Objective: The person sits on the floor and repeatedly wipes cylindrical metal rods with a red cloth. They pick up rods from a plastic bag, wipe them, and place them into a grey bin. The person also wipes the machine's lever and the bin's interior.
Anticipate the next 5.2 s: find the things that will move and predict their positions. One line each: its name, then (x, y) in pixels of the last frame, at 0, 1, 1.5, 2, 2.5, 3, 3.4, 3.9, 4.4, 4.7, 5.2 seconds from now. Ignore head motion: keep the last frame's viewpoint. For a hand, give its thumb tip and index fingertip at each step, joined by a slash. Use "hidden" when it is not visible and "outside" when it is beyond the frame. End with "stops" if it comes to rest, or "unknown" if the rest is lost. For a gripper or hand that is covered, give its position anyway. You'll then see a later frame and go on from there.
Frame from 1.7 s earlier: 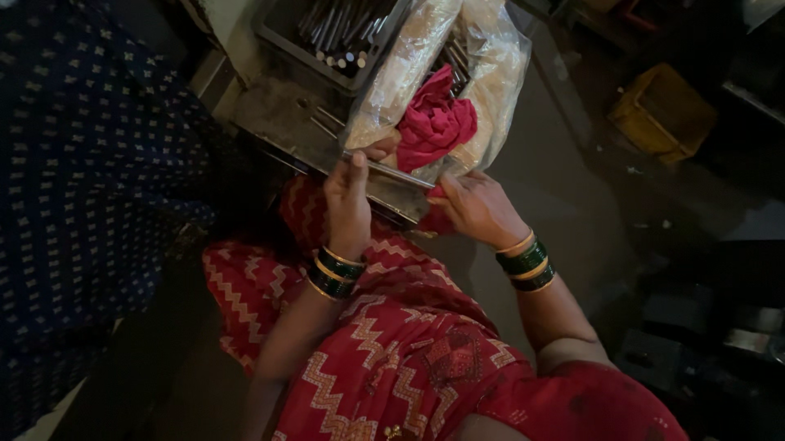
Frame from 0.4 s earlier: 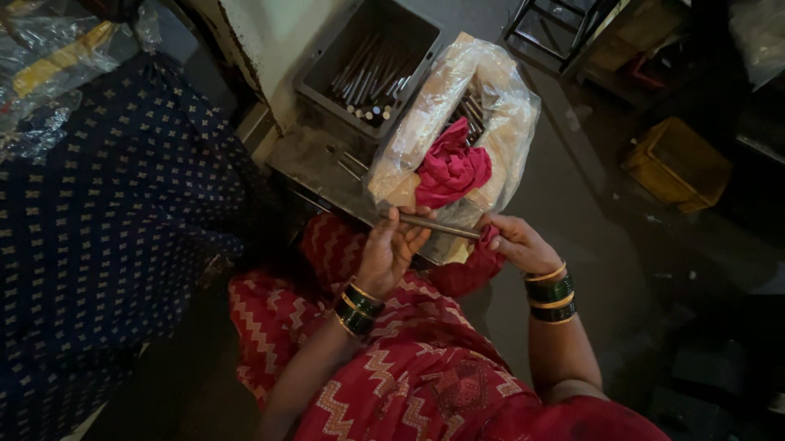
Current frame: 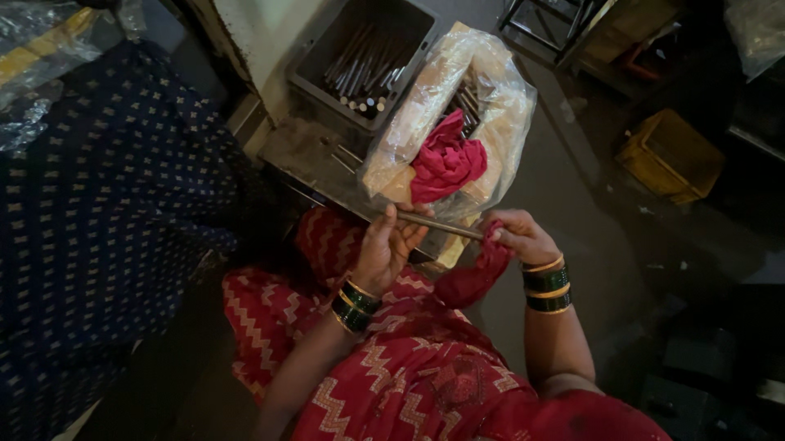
cylindrical metal rod: (438, 225) (426, 219) (426, 220) (419, 219) (418, 217) (406, 210) (392, 206) (368, 198) (339, 171) (341, 178) (354, 198)
dark red wiping cloth: (477, 272) (526, 223) (528, 242) (486, 252) (506, 246) (560, 139) (482, 19) (374, 58) (379, 52) stops
left hand: (388, 208)/(407, 209) (383, 211)/(400, 211) (382, 212)/(400, 212) (375, 211)/(394, 211) (376, 210)/(393, 209) (365, 208)/(382, 206) (349, 208)/(369, 203) (325, 205)/(343, 199) (323, 175)/(332, 160) (341, 174)/(335, 149) (348, 189)/(340, 165)
right hand: (492, 235)/(485, 240) (563, 202)/(566, 183) (547, 212)/(548, 205) (490, 219)/(494, 208) (508, 252)/(513, 243) (583, 131)/(587, 106) outside (373, 43)/(375, 7) (360, 185)/(347, 157) (361, 184)/(352, 153) (348, 196)/(343, 175)

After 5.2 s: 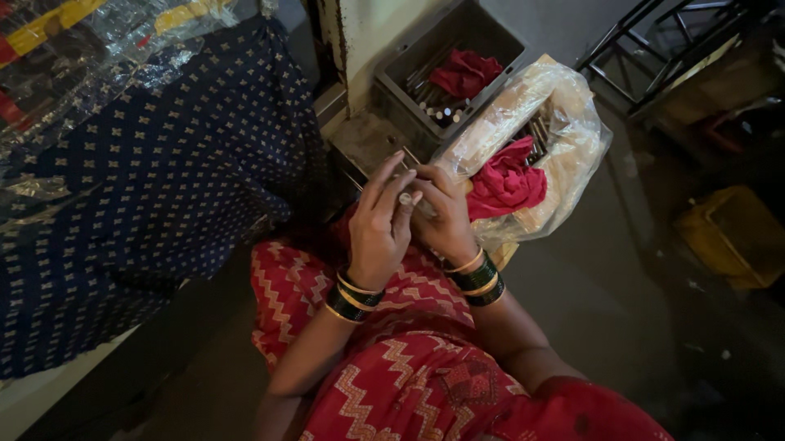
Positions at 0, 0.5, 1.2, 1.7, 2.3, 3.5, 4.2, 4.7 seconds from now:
cylindrical metal rod: (413, 203) (402, 181) (429, 109) (427, 106) hidden hidden hidden hidden
left hand: (411, 193)/(410, 170) (374, 162)/(390, 149) (387, 179)/(397, 168) (414, 207)/(425, 201) (420, 220)/(431, 215) outside outside outside
right hand: (407, 200)/(407, 180) (420, 201)/(422, 187) (435, 124)/(443, 111) (425, 103)/(425, 93) (408, 114)/(419, 72) (459, 133)/(468, 115) (438, 147)/(452, 126) (436, 152)/(447, 129)

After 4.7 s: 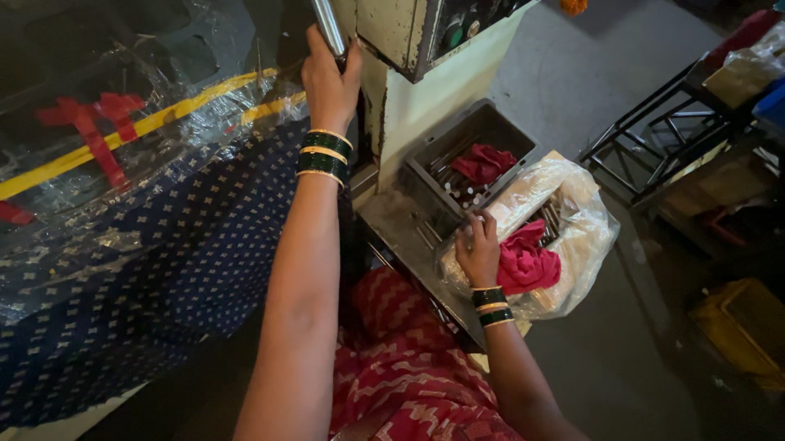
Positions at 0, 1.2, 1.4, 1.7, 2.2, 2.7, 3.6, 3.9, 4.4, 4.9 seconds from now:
left hand: (359, 36)/(324, 14) (360, 35)/(322, 14) (359, 36)/(321, 12) (359, 40)/(316, 9) (357, 50)/(329, 34) (352, 51)/(323, 33) (353, 50)/(328, 35) (355, 49)/(326, 30) (351, 45)/(327, 23) (355, 43)/(323, 14)
right hand: (459, 232)/(470, 212) (426, 196)/(429, 180) (408, 172)/(408, 151) (379, 99)/(371, 71) unknown

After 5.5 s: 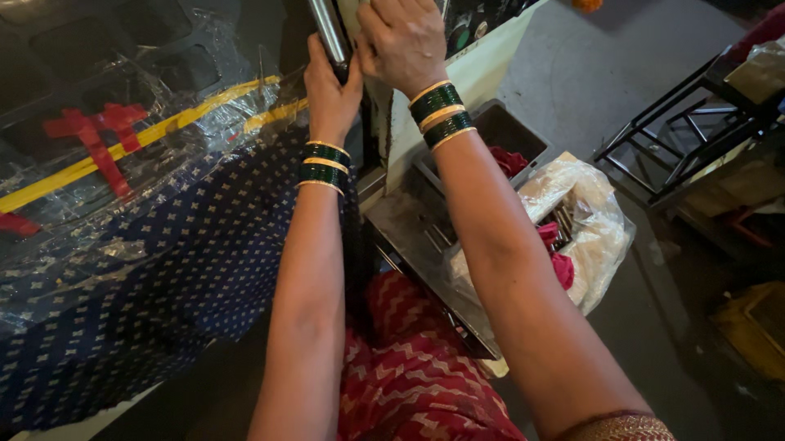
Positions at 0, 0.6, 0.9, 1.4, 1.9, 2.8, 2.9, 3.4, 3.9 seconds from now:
right hand: (367, 35)/(365, 15) (370, 45)/(369, 32) stops

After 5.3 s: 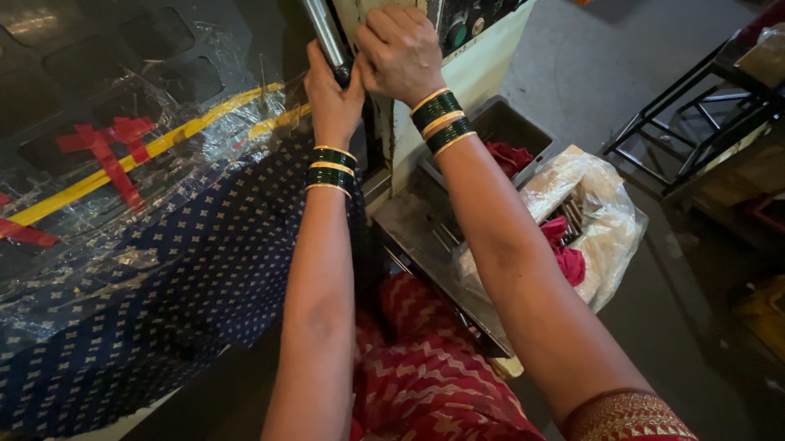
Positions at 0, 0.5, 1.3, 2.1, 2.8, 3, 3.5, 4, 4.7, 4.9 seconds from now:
left hand: (360, 49)/(334, 36) (361, 51)/(332, 33) (356, 54)/(327, 29) (353, 58)/(321, 28) (354, 58)/(320, 26) (352, 59)/(317, 24) (356, 55)/(327, 30) (356, 57)/(324, 27) stops
right hand: (368, 50)/(370, 40) (363, 51)/(368, 41) (360, 54)/(364, 41) stops

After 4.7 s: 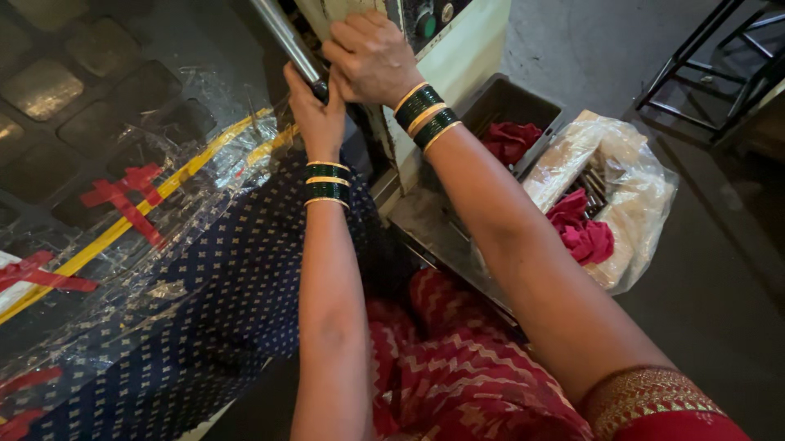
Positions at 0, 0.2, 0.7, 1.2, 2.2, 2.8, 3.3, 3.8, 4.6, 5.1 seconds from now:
left hand: (335, 63)/(297, 41) (333, 63)/(295, 42) (335, 62)/(297, 42) (335, 64)/(297, 42) (335, 63)/(299, 40) (336, 64)/(300, 44) (337, 65)/(302, 47) (336, 66)/(302, 47) (339, 61)/(311, 47) (347, 48)/(299, 34)
right hand: (340, 68)/(340, 56) (337, 66)/(337, 54) (341, 64)/(342, 54) (343, 63)/(343, 53) (342, 64)/(342, 52) (343, 62)/(342, 53) (343, 64)/(343, 53) (342, 62)/(344, 52) (341, 62)/(343, 54) (430, 160)/(424, 153)

